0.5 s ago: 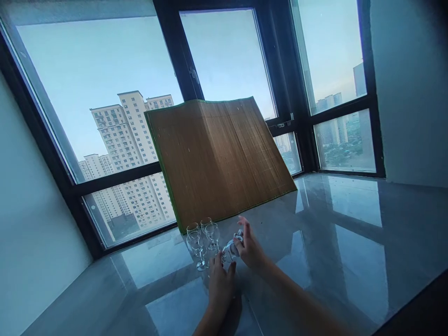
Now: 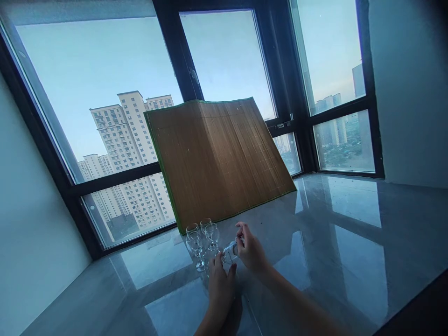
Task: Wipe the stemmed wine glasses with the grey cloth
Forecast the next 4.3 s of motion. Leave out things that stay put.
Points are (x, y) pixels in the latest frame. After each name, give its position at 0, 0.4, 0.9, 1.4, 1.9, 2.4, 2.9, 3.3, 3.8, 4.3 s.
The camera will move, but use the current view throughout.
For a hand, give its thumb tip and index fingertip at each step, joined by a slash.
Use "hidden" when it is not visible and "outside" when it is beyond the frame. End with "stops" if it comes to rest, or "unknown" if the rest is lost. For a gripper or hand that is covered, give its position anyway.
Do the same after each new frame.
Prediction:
grey cloth: (234, 248) (234, 249) (236, 249) (237, 252) (237, 243) (236, 237) (238, 234) (240, 231) (237, 245) (241, 234)
left hand: (230, 263)/(224, 253) (229, 264)/(224, 253) (227, 263)/(223, 255) (228, 264)/(225, 257) (229, 257)/(227, 252) (230, 258)/(225, 254) (228, 255)/(225, 250) (224, 256)/(220, 251) (229, 261)/(224, 248) (228, 254)/(229, 250)
right hand: (240, 238)/(235, 227) (239, 238)/(233, 226) (238, 249)/(232, 227) (239, 251)/(234, 230) (238, 234)/(236, 224) (238, 232)/(236, 216) unknown

